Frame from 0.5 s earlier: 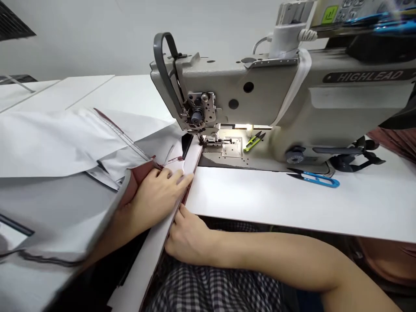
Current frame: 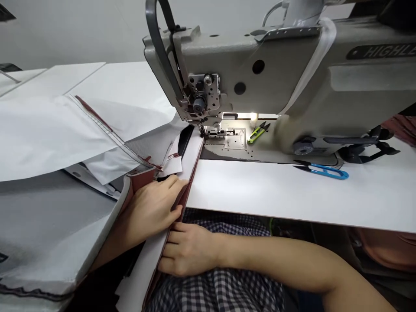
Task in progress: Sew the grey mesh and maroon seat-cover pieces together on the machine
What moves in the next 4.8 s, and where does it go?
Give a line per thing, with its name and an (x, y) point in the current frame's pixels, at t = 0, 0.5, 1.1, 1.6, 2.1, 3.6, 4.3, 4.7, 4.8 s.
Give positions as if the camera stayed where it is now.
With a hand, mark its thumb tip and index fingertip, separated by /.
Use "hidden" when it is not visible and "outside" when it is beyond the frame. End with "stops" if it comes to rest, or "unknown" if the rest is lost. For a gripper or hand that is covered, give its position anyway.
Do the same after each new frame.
grey mesh and maroon seat cover: (84, 191) (92, 190) (104, 172) (105, 164) (104, 150) (77, 129) (103, 131) (100, 116) (101, 116)
left hand: (175, 198)/(184, 186) (181, 199)/(192, 190) (184, 184)/(193, 179) (189, 170)/(198, 165) (194, 151)/(201, 148) (172, 186)/(191, 168) (182, 168)/(195, 162) (185, 154)/(198, 149) (186, 153)/(199, 147)
right hand: (159, 261)/(167, 262) (158, 263)/(168, 267) (162, 250)/(171, 253) (178, 229)/(185, 232) (185, 200)/(192, 205) unknown

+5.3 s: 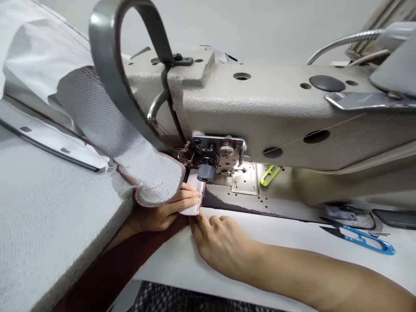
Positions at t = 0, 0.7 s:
grey mesh and maroon seat cover: (72, 165) (25, 174)
left hand: (182, 204)/(201, 201) (192, 188)/(203, 185)
right hand: (204, 234)/(199, 228) (173, 232)/(167, 223)

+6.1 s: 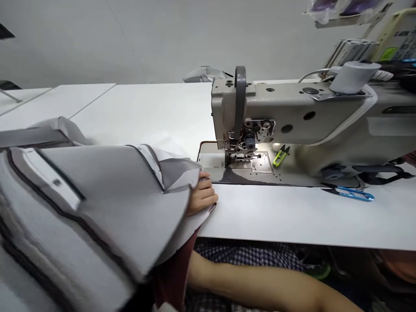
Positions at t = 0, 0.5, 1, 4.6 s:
grey mesh and maroon seat cover: (104, 217) (134, 199) (134, 194) (173, 188)
left hand: (213, 194)/(213, 199) (217, 177)/(217, 180) (201, 179)/(213, 185) (256, 173)/(262, 170)
right hand: (169, 250)/(152, 262) (198, 215)/(198, 211) (200, 218)/(193, 208) (234, 197)/(232, 202)

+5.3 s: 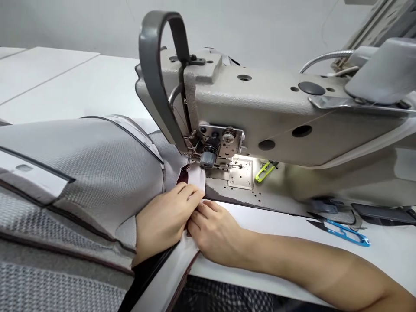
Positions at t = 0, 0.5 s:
grey mesh and maroon seat cover: (88, 204) (88, 195)
left hand: (181, 209)/(199, 203) (191, 186)/(200, 179)
right hand: (191, 229)/(190, 226) (192, 230)/(186, 216)

